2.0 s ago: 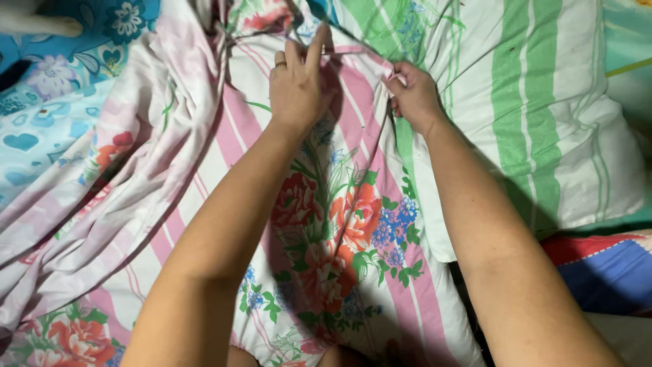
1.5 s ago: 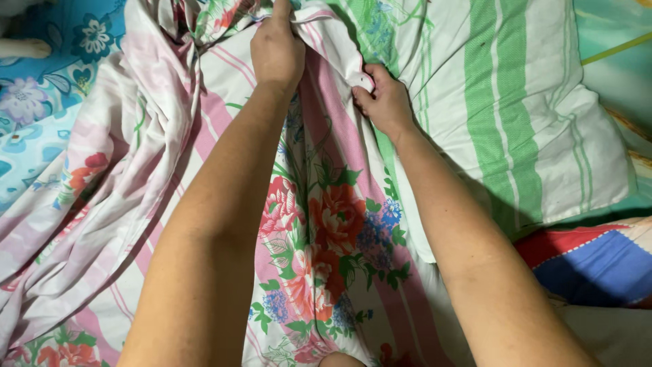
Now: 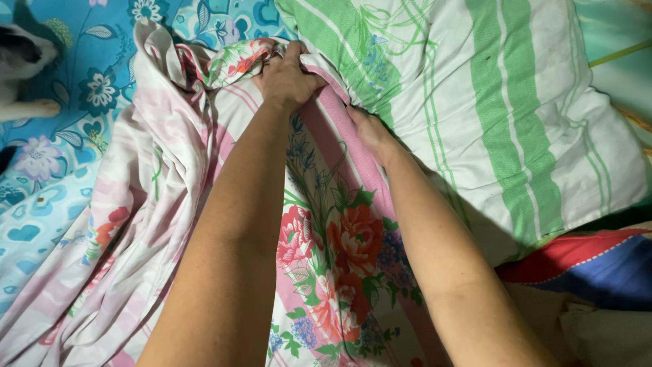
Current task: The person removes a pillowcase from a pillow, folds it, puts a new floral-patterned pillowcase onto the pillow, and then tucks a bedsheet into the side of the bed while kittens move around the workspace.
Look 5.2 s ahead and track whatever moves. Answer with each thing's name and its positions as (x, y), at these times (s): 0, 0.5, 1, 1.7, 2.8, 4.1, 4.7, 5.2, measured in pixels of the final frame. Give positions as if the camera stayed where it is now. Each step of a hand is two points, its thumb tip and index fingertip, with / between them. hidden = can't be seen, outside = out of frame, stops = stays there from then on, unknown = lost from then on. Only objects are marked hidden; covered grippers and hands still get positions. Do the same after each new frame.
green and white striped pillow: (477, 112) (477, 112) (469, 71) (460, 76) outside outside outside outside
pink striped floral bedsheet: (290, 229) (225, 205) (225, 195) (231, 191) outside stops
left hand: (325, 81)/(303, 50) (331, 90)/(304, 55) (329, 85)/(304, 64) (315, 92)/(304, 87) (259, 302)/(291, 251) outside outside outside
right hand: (351, 109)/(346, 111) (342, 129)/(358, 104) (358, 56)/(359, 12) (406, 152)/(462, 110) outside unknown

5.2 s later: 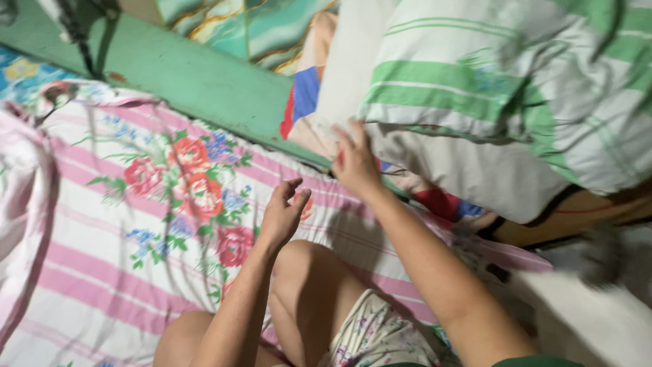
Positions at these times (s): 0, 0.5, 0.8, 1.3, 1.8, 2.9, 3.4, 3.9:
pink striped floral bedsheet: (153, 224) (153, 224) (79, 75) (76, 69) (66, 86) outside outside (65, 91)
left hand: (305, 192)/(297, 180) (217, 211)/(199, 194) (163, 158)/(139, 150) (111, 124)/(85, 124) (110, 137)/(90, 134) (133, 143)/(122, 142) (119, 133)/(104, 131) (159, 136)/(137, 150)
right hand: (338, 160)/(338, 130) (232, 186)/(238, 163) (182, 148)/(190, 126) (155, 136)/(159, 114) (123, 120)/(130, 104) (109, 116)/(121, 103) (141, 142)/(156, 127) (130, 139)/(143, 140)

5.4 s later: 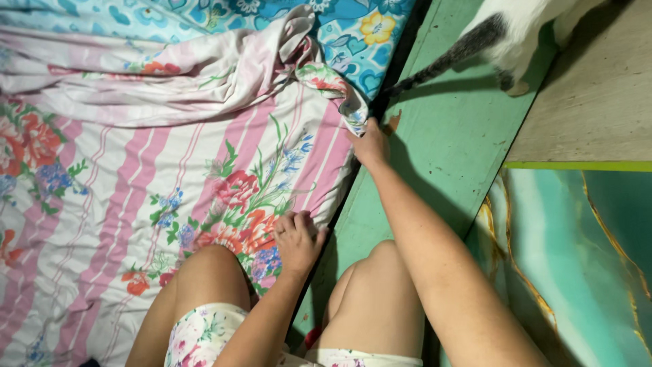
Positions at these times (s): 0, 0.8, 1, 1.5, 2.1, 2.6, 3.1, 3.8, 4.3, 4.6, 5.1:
pink striped floral bedsheet: (168, 183) (170, 177) (178, 171) (193, 159) (212, 149) (204, 141) (216, 141) (216, 135) (217, 132) (227, 130) (227, 128)
left hand: (325, 229)/(306, 213) (337, 227)/(333, 225) (340, 216)/(337, 214) (344, 118)/(360, 72) (366, 94)/(372, 83) (362, 110)/(368, 108) (359, 130)/(372, 107) (357, 111)/(366, 106) (362, 98)/(367, 94) (366, 103)/(370, 103) (371, 109)/(368, 109)
right hand: (347, 135)/(365, 125) (379, 120)/(389, 112) (376, 123)/(384, 119) (369, 148)/(388, 132) (351, 152)/(366, 138) (339, 161)/(345, 157) (350, 146)/(354, 139) (364, 144)/(367, 141) (360, 143)/(377, 135) (374, 146)/(390, 136) (339, 144)/(352, 137)

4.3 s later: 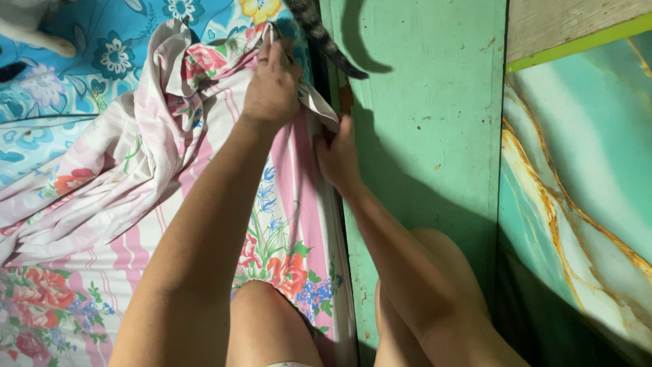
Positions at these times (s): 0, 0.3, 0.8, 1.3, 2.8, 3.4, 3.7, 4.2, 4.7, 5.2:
pink striped floral bedsheet: (158, 219) (163, 214) (165, 209) (172, 215) (175, 185) (170, 187) (161, 178) (212, 201) (176, 152) (166, 179)
left hand: (293, 85)/(296, 76) (301, 87)/(306, 84) (309, 92)/(307, 94) (314, 134)/(302, 133) (310, 67)/(312, 61) (311, 88)/(314, 67) (313, 103)/(311, 90) (308, 114)/(301, 102) (321, 106)/(307, 96) (322, 98)/(305, 82)
right hand: (322, 134)/(336, 114) (336, 133)/(346, 112) (300, 148)/(313, 128) (313, 145)/(301, 134) (302, 131)/(314, 109) (303, 128)/(309, 118) (290, 140)/(307, 129) (271, 158)/(302, 137) (290, 150)/(301, 135) (283, 185)/(315, 161)

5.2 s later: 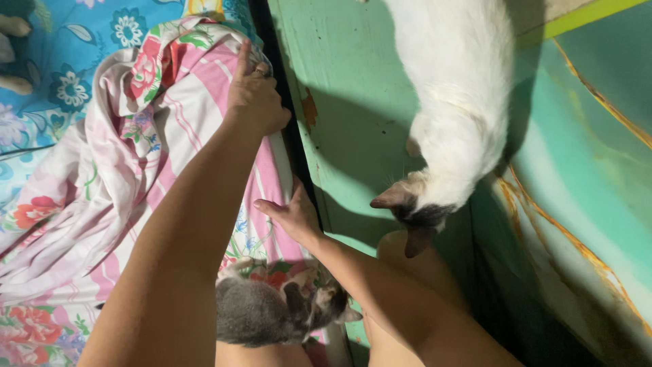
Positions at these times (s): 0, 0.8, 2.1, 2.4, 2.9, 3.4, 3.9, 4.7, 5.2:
pink striped floral bedsheet: (138, 209) (146, 241) (151, 238) (144, 251) (125, 300) (108, 316) (130, 269) (118, 319) (145, 304)
left hand: (289, 110)/(272, 95) (301, 197)/(297, 186) (308, 205)/(304, 194) (305, 204)/(304, 187) (261, 203)/(257, 189) (254, 197)/(237, 173) (245, 147)/(224, 120) (142, 255)/(119, 250) (88, 270)/(66, 264)
right hand: (259, 201)/(292, 173) (281, 200)/(285, 186) (287, 239)/(285, 235) (289, 233)/(287, 230) (270, 264)/(271, 256) (237, 246)/(235, 219) (261, 97)/(283, 71) (225, 168)/(218, 133) (238, 155)/(239, 120)

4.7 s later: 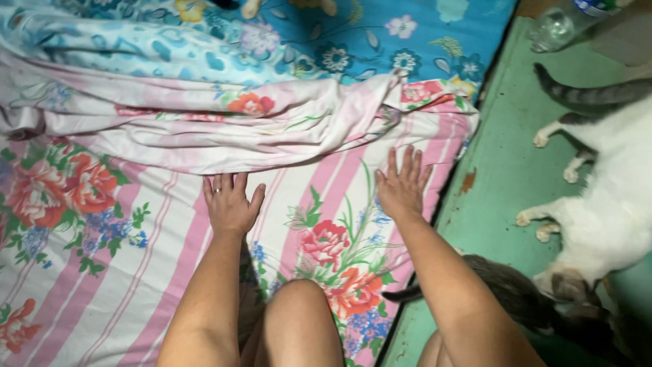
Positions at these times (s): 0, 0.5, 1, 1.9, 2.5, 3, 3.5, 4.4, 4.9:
pink striped floral bedsheet: (194, 224) (187, 229) (132, 203) (130, 185) (171, 195) (196, 177) (201, 178) (224, 194) (232, 178)
blue floral bedsheet: (316, 46) (316, 46) (316, 46) (316, 46) (316, 46) (316, 46) (316, 46) (302, 45) (309, 46)
left hand: (263, 186)/(244, 169) (194, 164)/(175, 146) (142, 177)/(121, 157) (133, 182)/(105, 161) (146, 177)/(120, 161) (281, 158)/(285, 124) (293, 169)/(302, 136) (284, 133)/(289, 115) (320, 141)/(317, 109)
right hand: (378, 172)/(394, 147) (389, 170)/(407, 149) (220, 187)/(219, 164) (154, 135)/(172, 109) (321, 145)/(323, 104) (349, 185)/(348, 171) (365, 174)/(353, 156) (387, 163)/(396, 135) (441, 91)/(449, 82)

